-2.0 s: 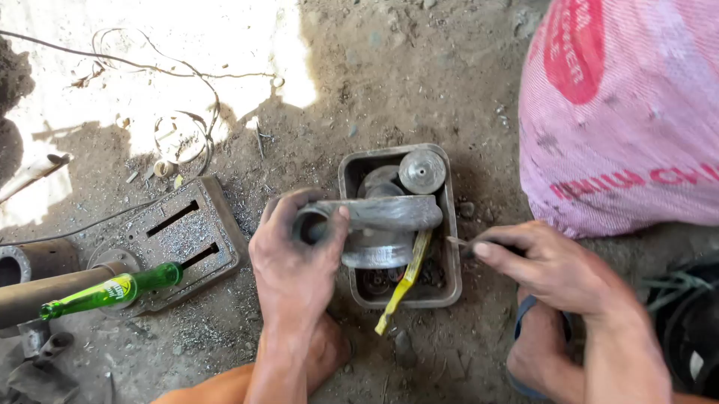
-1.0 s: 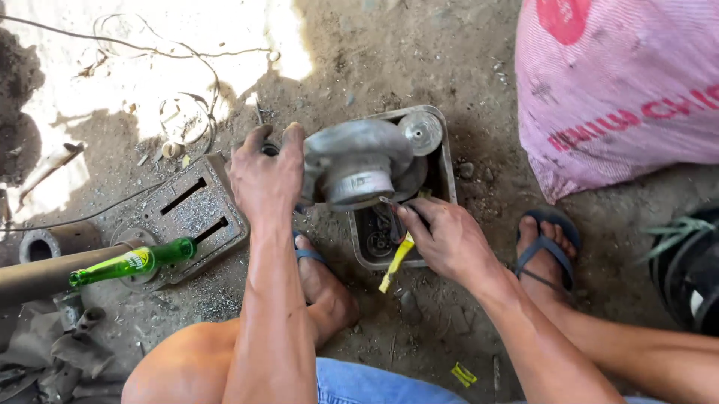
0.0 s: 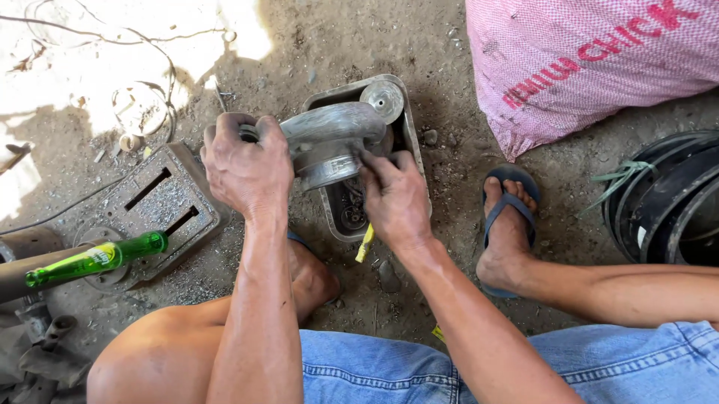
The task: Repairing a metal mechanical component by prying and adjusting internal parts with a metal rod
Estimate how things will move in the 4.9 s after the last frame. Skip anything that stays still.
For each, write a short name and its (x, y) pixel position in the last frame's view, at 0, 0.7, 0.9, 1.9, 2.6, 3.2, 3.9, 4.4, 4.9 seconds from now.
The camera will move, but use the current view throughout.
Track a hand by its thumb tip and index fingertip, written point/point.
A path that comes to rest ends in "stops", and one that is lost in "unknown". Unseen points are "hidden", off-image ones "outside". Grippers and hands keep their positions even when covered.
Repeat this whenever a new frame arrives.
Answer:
left hand: (261, 128)/(253, 127) (273, 122)/(265, 121) (275, 121)/(264, 119) (273, 120)/(262, 119) (291, 103)/(275, 99) (306, 85)/(286, 97) (298, 79)/(286, 94) (313, 77)/(298, 92) (314, 82)/(301, 95)
right hand: (364, 172)/(360, 160) (345, 174)/(339, 160) (354, 173)/(348, 157) (363, 164)/(357, 150) (351, 169)/(341, 151) (363, 173)/(353, 158) (389, 163)/(365, 158) (397, 148)/(347, 146) (355, 148)/(352, 158)

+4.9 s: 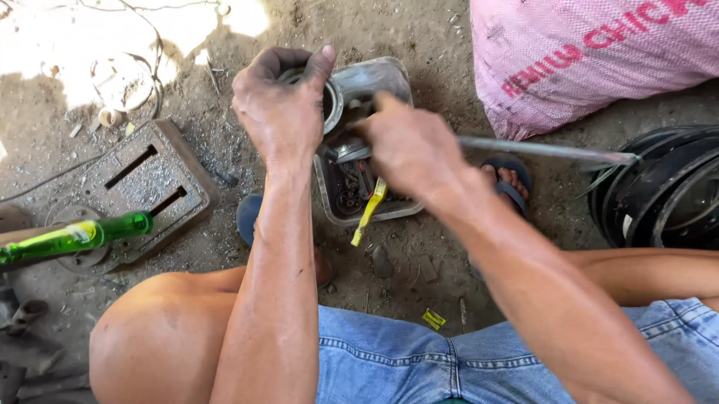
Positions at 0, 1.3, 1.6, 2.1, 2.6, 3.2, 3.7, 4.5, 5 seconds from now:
left hand: (330, 48)/(314, 63) (318, 48)/(304, 63) (335, 46)/(317, 58) (332, 46)/(317, 63) (325, 49)/(310, 60) (311, 55)/(294, 73) (324, 60)/(310, 72) (320, 64)/(310, 76) (305, 69)/(299, 77)
right hand: (367, 121)/(362, 133) (368, 128)/(385, 140) (398, 123)/(379, 120) (378, 159)/(348, 139) (402, 152)/(375, 126) (401, 141)/(376, 118) (379, 154)/(359, 131) (371, 164)/(351, 144) (394, 143)/(375, 119)

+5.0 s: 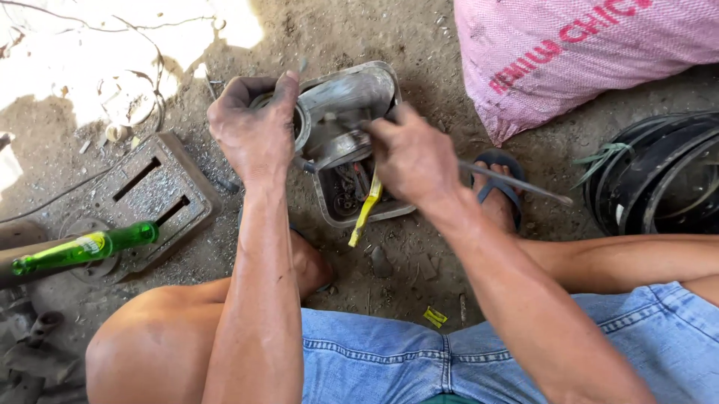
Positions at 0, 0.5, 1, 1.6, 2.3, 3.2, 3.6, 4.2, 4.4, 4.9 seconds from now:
left hand: (288, 77)/(284, 85) (271, 87)/(265, 98) (272, 78)/(269, 97) (272, 74)/(262, 84) (274, 81)/(260, 91) (272, 97)/(262, 100) (251, 101)/(240, 106) (257, 101)/(246, 103) (254, 103)/(246, 102) (265, 95)/(255, 93)
right hand: (381, 143)/(362, 121) (418, 128)/(404, 119) (417, 123)/(408, 106) (344, 161)/(322, 150) (348, 150)/(338, 141) (366, 149)/(353, 136) (370, 159)/(357, 150) (367, 161)/(356, 161) (359, 166)/(350, 165) (364, 161)/(358, 161)

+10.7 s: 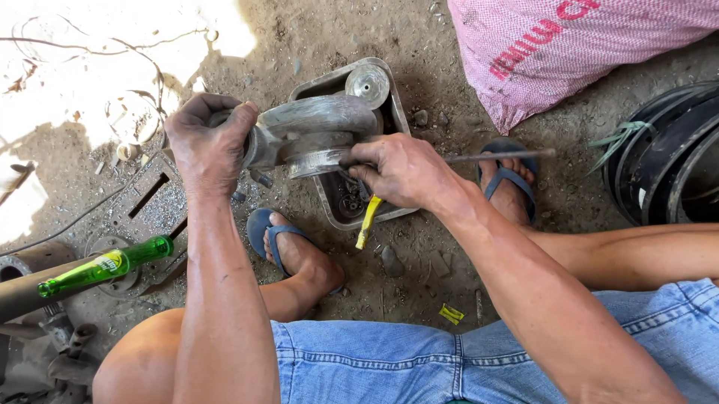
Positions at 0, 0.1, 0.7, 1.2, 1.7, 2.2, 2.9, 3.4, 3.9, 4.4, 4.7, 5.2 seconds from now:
left hand: (255, 104)/(243, 104) (256, 104)/(244, 104) (258, 102)/(247, 105) (258, 107)/(246, 105) (253, 105)/(241, 105) (247, 106)/(234, 106) (243, 108)/(231, 110) (242, 109)/(231, 110) (242, 108)/(230, 109) (240, 110)/(230, 110) (239, 111)/(228, 110) (235, 112)/(225, 112)

